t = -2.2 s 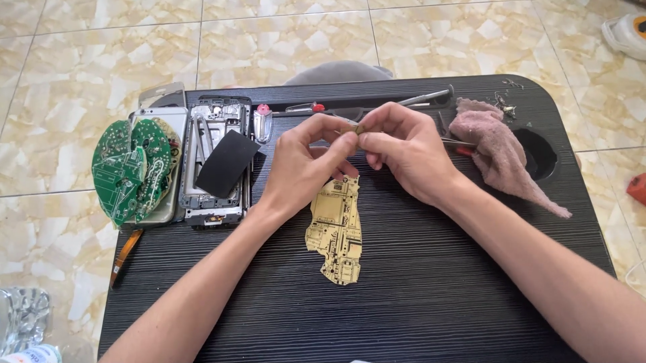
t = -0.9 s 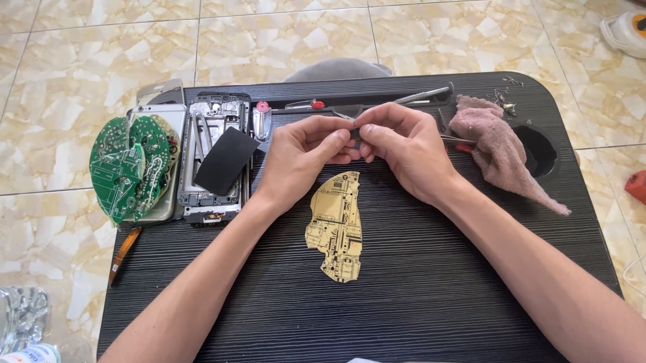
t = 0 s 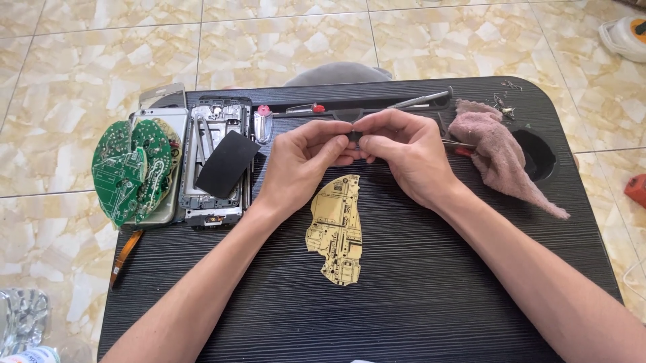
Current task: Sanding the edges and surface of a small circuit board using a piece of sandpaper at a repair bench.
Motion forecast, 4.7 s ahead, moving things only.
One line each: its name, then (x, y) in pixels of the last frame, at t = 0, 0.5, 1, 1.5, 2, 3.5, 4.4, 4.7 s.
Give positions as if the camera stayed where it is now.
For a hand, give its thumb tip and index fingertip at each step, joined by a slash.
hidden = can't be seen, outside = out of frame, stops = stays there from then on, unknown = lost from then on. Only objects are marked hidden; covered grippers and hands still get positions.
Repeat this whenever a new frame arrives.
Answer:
small black sandpaper piece: (354, 136) (353, 136) (355, 138) (357, 138) (355, 139) (356, 145) (354, 122) (351, 124)
left hand: (346, 140)/(355, 125) (342, 139)/(349, 114) (346, 138)/(350, 130) (352, 143)/(353, 135) (352, 140)/(353, 135) (356, 147)/(359, 143) (345, 120)/(352, 118) (345, 127)/(346, 121)
right hand: (359, 143)/(355, 123) (359, 137)/(356, 121) (365, 136)/(371, 116) (366, 140)/(371, 118) (363, 139)/(370, 119) (366, 148)/(364, 122) (363, 132)/(359, 131) (386, 137)/(380, 126)

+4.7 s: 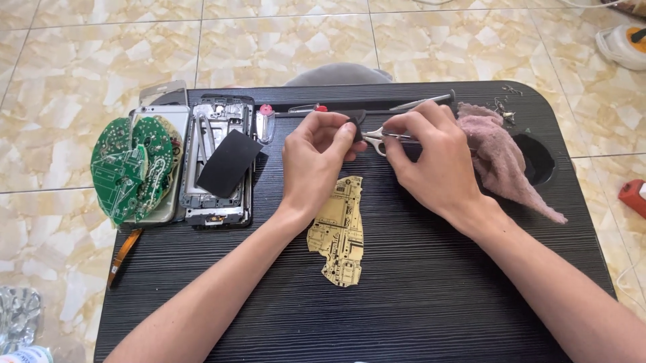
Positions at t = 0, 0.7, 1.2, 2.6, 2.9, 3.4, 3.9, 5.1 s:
small black sandpaper piece: (356, 125) (350, 127) (351, 134) (329, 121) (329, 120) (329, 121) (330, 120) (339, 122)
small white-handled scissors: (373, 136) (374, 133) (362, 145) (364, 157) (363, 156) stops
left hand: (351, 128)/(351, 122) (348, 124)/(344, 116) (352, 135)/(330, 115) (323, 118)/(324, 107) (323, 117)/(324, 107) (323, 117)/(324, 107) (326, 117)/(327, 109) (337, 122)/(337, 112)
right hand: (390, 138)/(386, 128) (384, 145)/(392, 143) (366, 159)/(356, 143) (379, 174)/(353, 143) (378, 173)/(352, 142) (382, 172)/(357, 145) (379, 172)/(355, 144) (373, 166)/(353, 137)

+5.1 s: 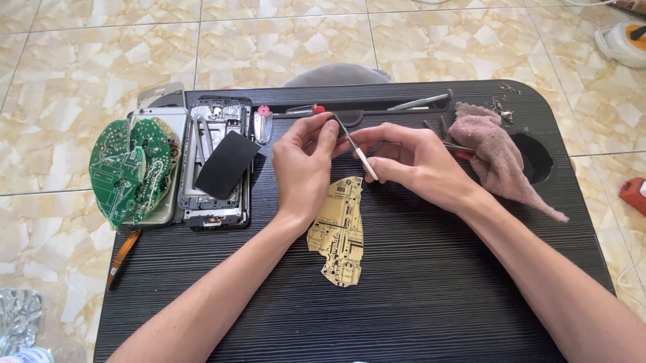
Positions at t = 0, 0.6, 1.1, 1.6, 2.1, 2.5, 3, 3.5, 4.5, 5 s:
left hand: (333, 122)/(333, 113) (337, 123)/(337, 113) (326, 122)/(326, 117) (322, 114)/(321, 113) (328, 115)/(323, 119) (329, 114)/(326, 122) (328, 116)/(325, 119) (329, 116)/(324, 119) (331, 125)/(317, 111) (330, 122)/(324, 114)

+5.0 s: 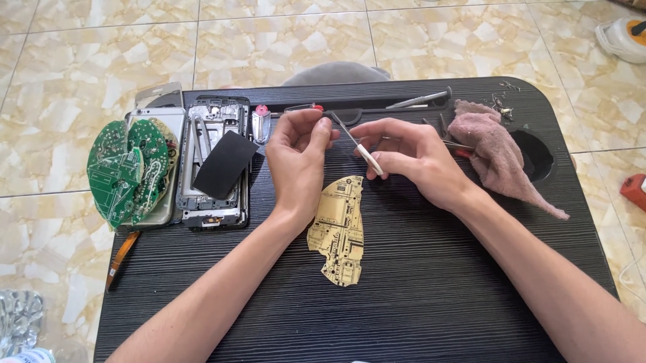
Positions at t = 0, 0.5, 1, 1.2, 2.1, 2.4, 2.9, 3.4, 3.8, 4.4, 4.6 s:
small black sandpaper piece: (329, 119) (329, 119) (329, 120) (330, 120) (320, 115) (335, 117) (349, 122) (350, 128) (353, 126) (373, 123) (371, 123)
small white-handled scissors: (360, 147) (359, 149) (359, 150) (358, 149) (351, 150) (354, 136) stops
gold circuit board: (338, 231) (338, 231) (338, 231) (338, 231) (338, 231) (338, 231) (338, 231) (338, 231) (338, 231) (334, 193) (348, 175)
left hand: (328, 121)/(322, 112) (330, 121)/(326, 111) (328, 123)/(325, 113) (329, 124)/(318, 114) (318, 119)/(314, 104) (335, 124)/(328, 106) (347, 127)/(339, 110) (348, 127)/(348, 114) (344, 130)/(345, 122) (356, 158)/(337, 138) (352, 138)/(344, 122)
right hand: (374, 161)/(351, 134) (374, 163)/(351, 135) (375, 162)/(351, 139) (371, 162)/(351, 137) (362, 154)/(345, 138) (362, 139)/(342, 135) (364, 122)/(358, 104) (362, 142)/(350, 143) (360, 129)/(357, 120) (377, 123)/(375, 120) (376, 125)/(375, 121)

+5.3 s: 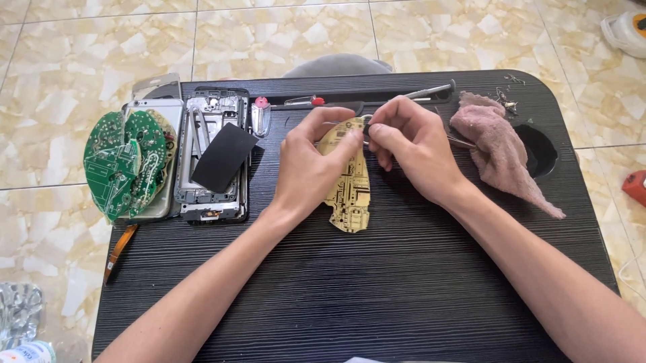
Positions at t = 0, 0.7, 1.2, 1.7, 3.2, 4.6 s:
left hand: (359, 131)/(355, 109) (356, 131)/(349, 110) (363, 148)/(365, 103) (357, 145)/(363, 107) stops
right hand: (373, 127)/(369, 125) (368, 129)/(364, 132) (379, 118)/(383, 128) (375, 128)/(377, 137) (367, 129)/(372, 142) (370, 130)/(374, 142)

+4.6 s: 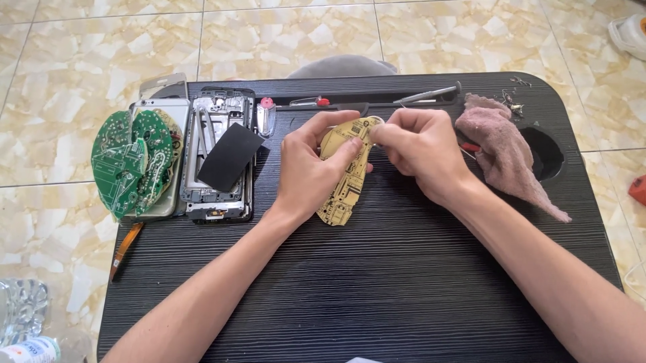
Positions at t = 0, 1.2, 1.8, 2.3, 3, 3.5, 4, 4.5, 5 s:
left hand: (361, 144)/(366, 111) (355, 138)/(357, 105) (361, 135)/(358, 103) (351, 131)/(341, 104) (343, 120)/(343, 101) (346, 122)/(346, 101) (341, 121)/(341, 102) (345, 120)/(345, 102) (353, 126)/(350, 103)
right hand: (374, 132)/(378, 144) (379, 124)/(379, 115) (372, 135)/(387, 124) (369, 137)/(371, 128) (363, 130)/(364, 145) (371, 123)/(370, 138) (363, 133)/(365, 147) (380, 117)/(375, 132) (369, 127)/(370, 141)

